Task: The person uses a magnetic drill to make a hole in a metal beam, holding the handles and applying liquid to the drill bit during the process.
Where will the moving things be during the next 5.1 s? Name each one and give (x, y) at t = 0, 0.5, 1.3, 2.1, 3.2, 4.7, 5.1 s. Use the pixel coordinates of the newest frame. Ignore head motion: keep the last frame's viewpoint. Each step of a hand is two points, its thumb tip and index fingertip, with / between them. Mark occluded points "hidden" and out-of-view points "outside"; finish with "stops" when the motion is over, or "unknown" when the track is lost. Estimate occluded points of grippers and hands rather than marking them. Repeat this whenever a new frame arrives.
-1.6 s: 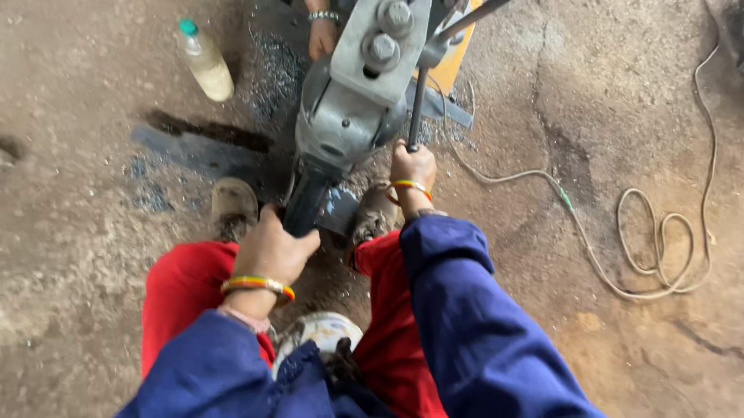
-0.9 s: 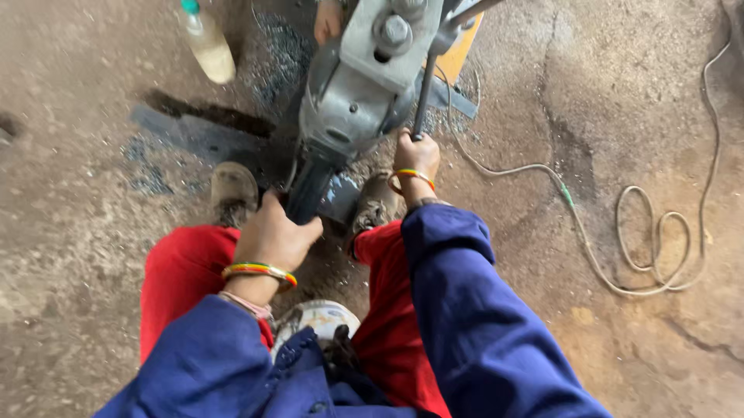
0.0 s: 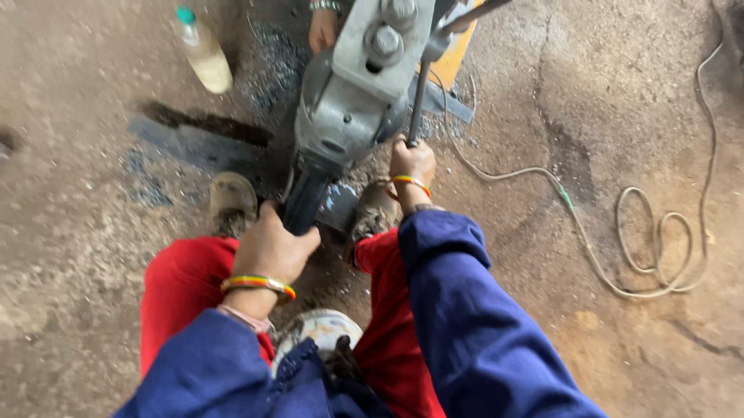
right hand: (401, 134)/(405, 145) (401, 136)/(404, 148) (403, 137)/(402, 151) (399, 135)/(396, 149) stops

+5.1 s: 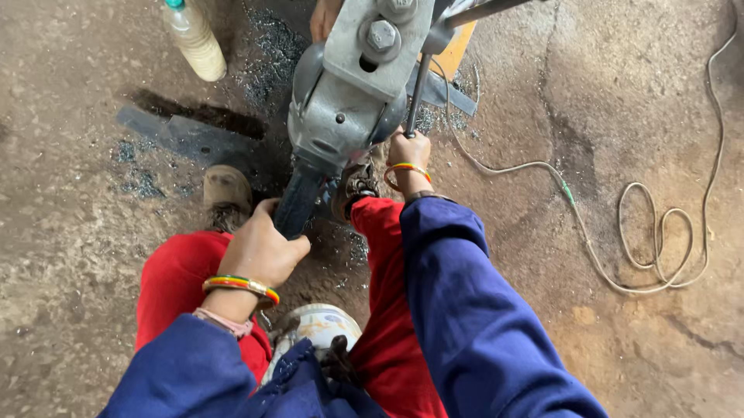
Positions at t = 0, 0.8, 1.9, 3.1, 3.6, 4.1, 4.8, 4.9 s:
grey magnetic drill: (351, 94) (349, 97) (358, 100) (396, 95) (390, 91) (411, 92) (344, 51) (338, 41)
left hand: (303, 234)/(277, 205) (301, 237)/(278, 206) (301, 239)/(278, 207) (317, 280)/(298, 223) (323, 272)/(308, 210) (308, 272)/(281, 221) (240, 210)/(217, 142) (217, 187)/(194, 117)
right hand: (399, 124)/(395, 139) (398, 124)/(395, 140) (401, 121)/(405, 122) outside unknown

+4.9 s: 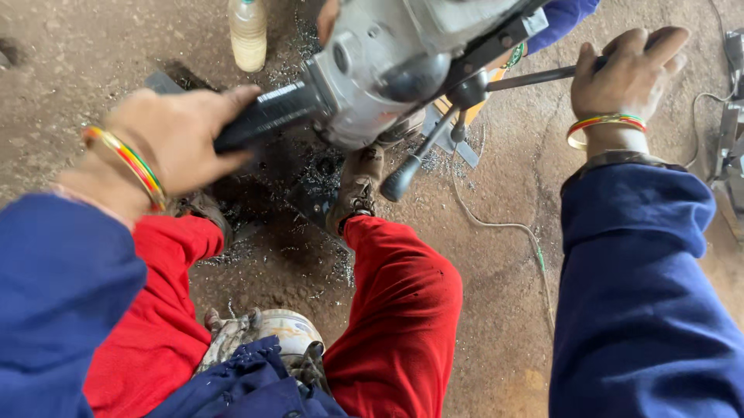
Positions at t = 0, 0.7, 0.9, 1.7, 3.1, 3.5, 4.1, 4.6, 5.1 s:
grey magnetic drill: (393, 64) (412, 76) (411, 73) (407, 74) (409, 59) (385, 80) (409, 55) (410, 57) (391, 68)
left hand: (247, 155)/(248, 86) (293, 172)/(256, 150) (291, 166)/(255, 144) (295, 171)/(259, 152) (289, 168)/(253, 135) (277, 172)/(241, 142) (299, 152)/(254, 121) (290, 143)/(239, 111) (291, 135)/(244, 95)
right hand: (592, 61)/(615, 60) (617, 57)/(624, 49) (620, 50)/(627, 46) (575, 82)/(607, 57) (603, 54)/(607, 36) (523, 81)/(529, 64) (394, 148)/(396, 155) stops

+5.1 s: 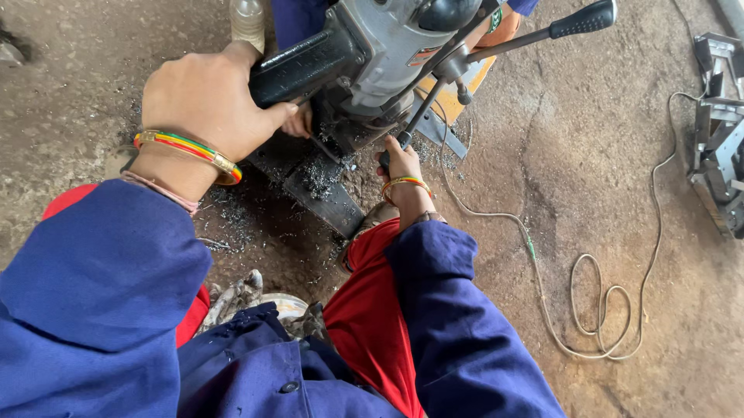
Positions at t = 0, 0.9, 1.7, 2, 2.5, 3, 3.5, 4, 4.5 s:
grey magnetic drill: (378, 58) (379, 63) (381, 63) (382, 65) (381, 67) (382, 68) stops
left hand: (288, 110)/(246, 74) (291, 105)/(251, 70) (291, 104)/(254, 67) (291, 106)/(256, 70) (299, 102)/(252, 75) (290, 108)/(251, 70) (310, 150)/(265, 125) (320, 156)/(280, 128) (319, 152)/(281, 127)

